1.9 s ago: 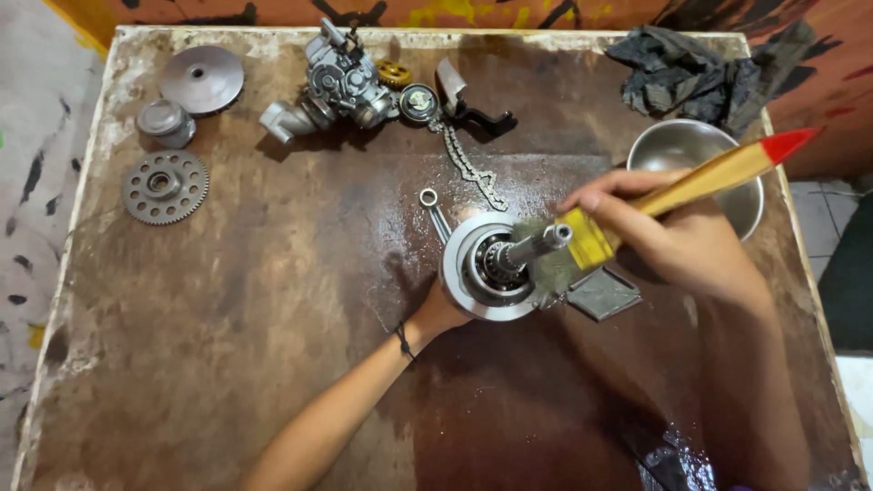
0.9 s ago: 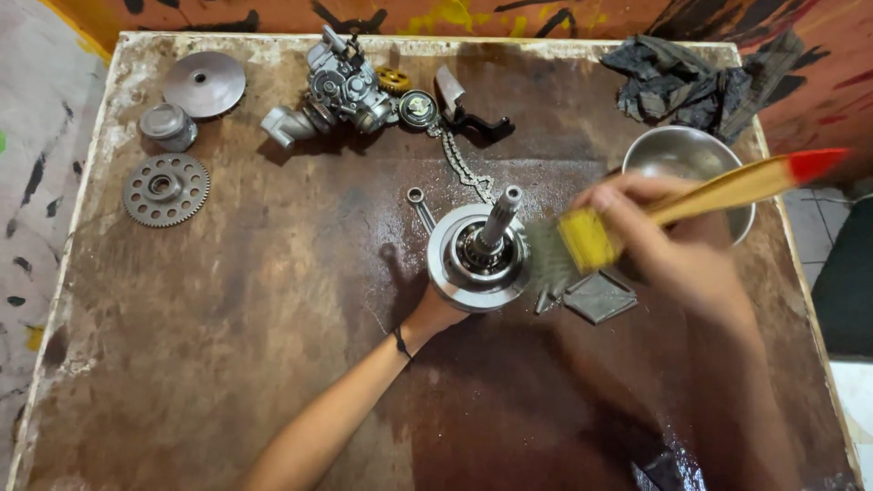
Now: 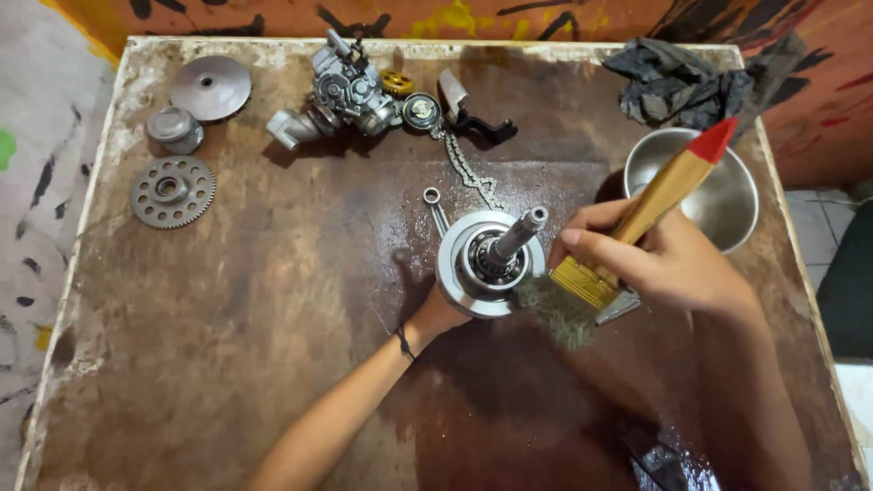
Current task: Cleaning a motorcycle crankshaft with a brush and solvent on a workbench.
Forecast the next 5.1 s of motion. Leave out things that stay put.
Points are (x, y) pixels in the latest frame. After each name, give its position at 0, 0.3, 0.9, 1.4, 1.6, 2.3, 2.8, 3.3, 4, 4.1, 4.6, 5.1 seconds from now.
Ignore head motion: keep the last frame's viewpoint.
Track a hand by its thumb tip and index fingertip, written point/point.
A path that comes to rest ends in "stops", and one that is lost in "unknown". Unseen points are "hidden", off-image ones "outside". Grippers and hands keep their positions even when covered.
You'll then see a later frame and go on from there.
yellow paintbrush with red tip: (632, 229) (633, 222) (633, 212) (651, 223) (628, 247) (632, 221) (646, 206) (642, 192) (627, 190) (642, 203) (648, 319) (567, 406)
right hand: (572, 241)/(563, 245) (582, 223)/(571, 229) (585, 197)/(566, 213) (611, 205)/(589, 217) (596, 233)/(576, 239) (605, 207)/(582, 212) (605, 192)/(592, 201) (589, 175)/(576, 187) (568, 177)/(564, 174) (580, 192)/(576, 187) (572, 274)/(592, 260) (501, 365)/(544, 332)

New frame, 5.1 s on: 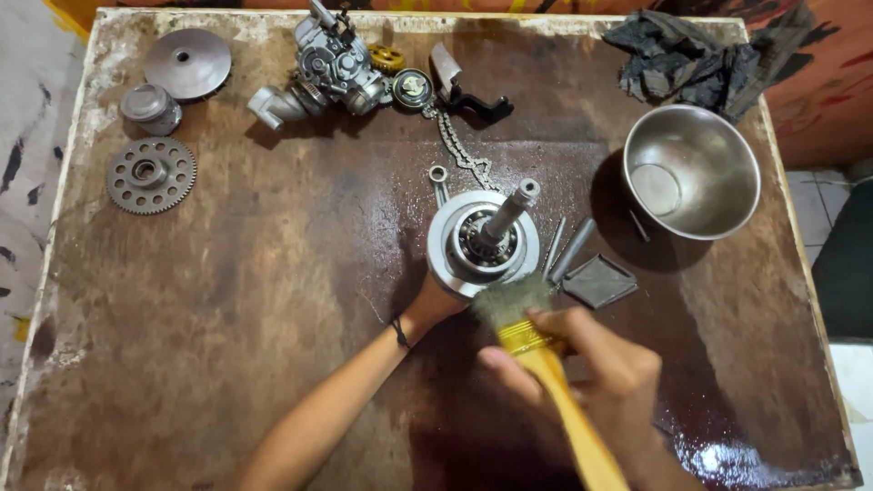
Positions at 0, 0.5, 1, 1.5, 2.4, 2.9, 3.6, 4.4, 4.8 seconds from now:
steel crankshaft with connecting rod: (484, 244) (486, 247) (483, 247) (481, 247) (490, 245) (469, 276) (466, 256) (482, 244) (481, 251)
yellow paintbrush with red tip: (561, 394) (592, 379) (596, 373) (619, 339) (645, 325) (641, 332) (643, 291) (655, 287) (643, 309)
left hand: (499, 275)/(488, 231) (488, 282)/(473, 240) (494, 273)/(483, 238) (492, 277)/(473, 237) (483, 299)/(485, 267) (479, 313)/(470, 255) (507, 285)/(492, 225) (505, 290)/(480, 225) (498, 280)/(482, 233)
right hand: (493, 354)/(537, 319) (528, 316)/(560, 306) (528, 307)/(535, 296) (564, 274)/(559, 272) (591, 263)/(575, 257) (575, 276)/(559, 270) (579, 260)/(559, 256) (590, 245)/(566, 249) (580, 260)/(563, 258)

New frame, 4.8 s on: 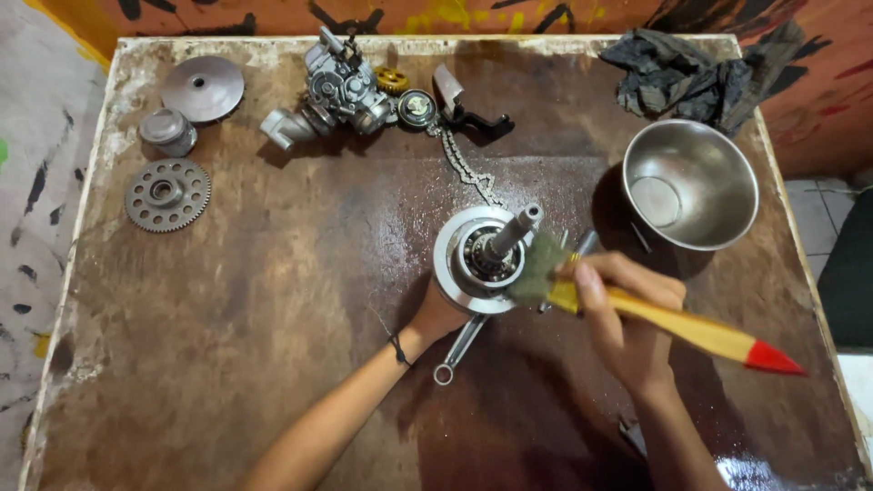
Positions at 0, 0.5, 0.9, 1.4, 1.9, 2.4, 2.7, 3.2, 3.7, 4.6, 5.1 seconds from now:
yellow paintbrush with red tip: (647, 312) (641, 300) (635, 321) (645, 290) (653, 292) (565, 383) (598, 371) (627, 335) (655, 300) (651, 262) (649, 245)
left hand: (503, 287)/(488, 240) (505, 288)/(489, 242) (508, 283)/(489, 235) (495, 290)/(476, 246) (477, 301)/(458, 261) (500, 285)/(481, 247) (498, 279)/(476, 238) (506, 289)/(483, 239) (505, 289)/(487, 247) (502, 289)/(480, 241) (493, 284)/(476, 242)
right hand: (584, 265)/(567, 264) (579, 252)/(563, 250) (570, 313)/(551, 282) (583, 263)/(570, 245) (590, 277)/(561, 270) (482, 347)/(503, 316) (520, 326)/(525, 310) (561, 286)/(553, 282) (593, 260)/(567, 269) (598, 231)/(568, 246) (592, 233)/(578, 259)

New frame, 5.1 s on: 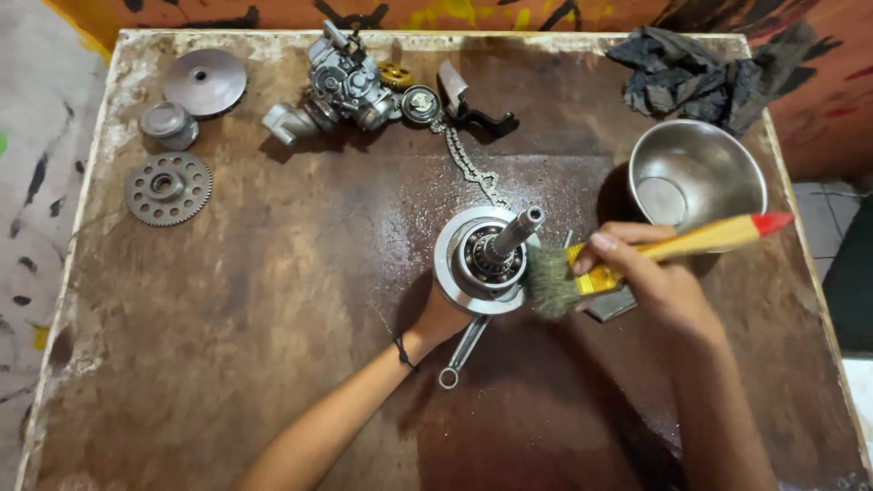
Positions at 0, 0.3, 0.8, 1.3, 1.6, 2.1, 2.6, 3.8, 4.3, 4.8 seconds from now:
yellow paintbrush with red tip: (655, 251) (646, 249) (654, 235) (640, 241) (644, 238) (635, 228) (662, 286) (600, 374) (579, 390) (576, 381)
right hand: (597, 237)/(582, 263) (592, 239)/(579, 262) (592, 215)/(575, 236) (585, 232)/(574, 266) (594, 237)/(588, 267) (592, 216)/(583, 249) (600, 242)/(575, 259) (563, 316)/(550, 315) (538, 330)/(533, 328) (542, 314)/(549, 324)

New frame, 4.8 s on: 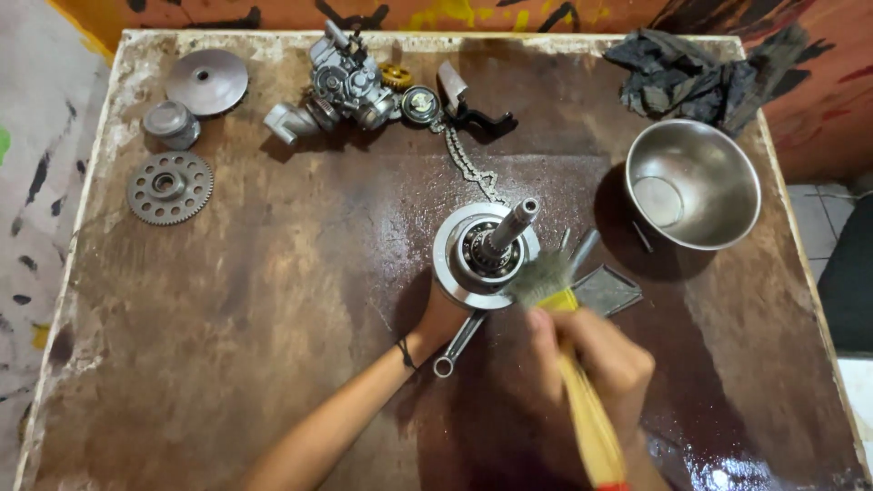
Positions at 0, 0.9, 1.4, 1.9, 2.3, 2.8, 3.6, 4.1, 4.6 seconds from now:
yellow paintbrush with red tip: (574, 378) (579, 378) (604, 327) (586, 380) (563, 435) (536, 397) (576, 316) (593, 238) (583, 373)
left hand: (498, 284)/(489, 252) (498, 275)/(486, 236) (500, 293)/(480, 245) (495, 280)/(485, 248) (492, 279)/(484, 253) (501, 283)/(490, 253) (485, 279)/(470, 243) (496, 279)/(479, 245) (503, 267)/(491, 234)
right hand: (541, 311)/(547, 321) (538, 317)/(535, 320) (560, 264)/(561, 273) (532, 319)/(528, 325) (529, 414)/(520, 405) (492, 353)/(486, 353) (535, 267)/(555, 266) (549, 188)/(556, 193) (547, 307)/(527, 322)

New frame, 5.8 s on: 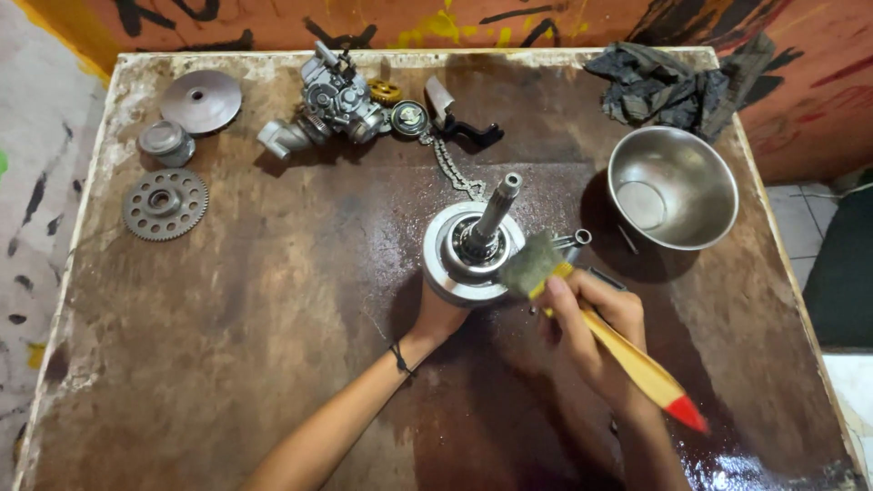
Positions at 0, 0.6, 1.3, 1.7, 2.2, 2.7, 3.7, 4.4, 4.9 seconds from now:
yellow paintbrush with red tip: (600, 330) (606, 348) (594, 337) (602, 333) (594, 330) (597, 317) (645, 297) (628, 321) (589, 367)
left hand: (493, 272)/(482, 243) (499, 284)/(476, 237) (477, 265)/(471, 239) (487, 268)/(479, 238) (495, 270)/(477, 228) (491, 265)/(483, 235) (493, 281)/(475, 238) (497, 284)/(478, 241) (501, 282)/(482, 240)
right hand: (547, 289)/(538, 316) (530, 303)/(526, 340) (529, 293)/(520, 329) (553, 287)/(535, 318) (535, 283)/(519, 314) (548, 276)/(531, 307) (577, 255)/(566, 293) (564, 277)/(552, 304) (541, 304)/(523, 333)

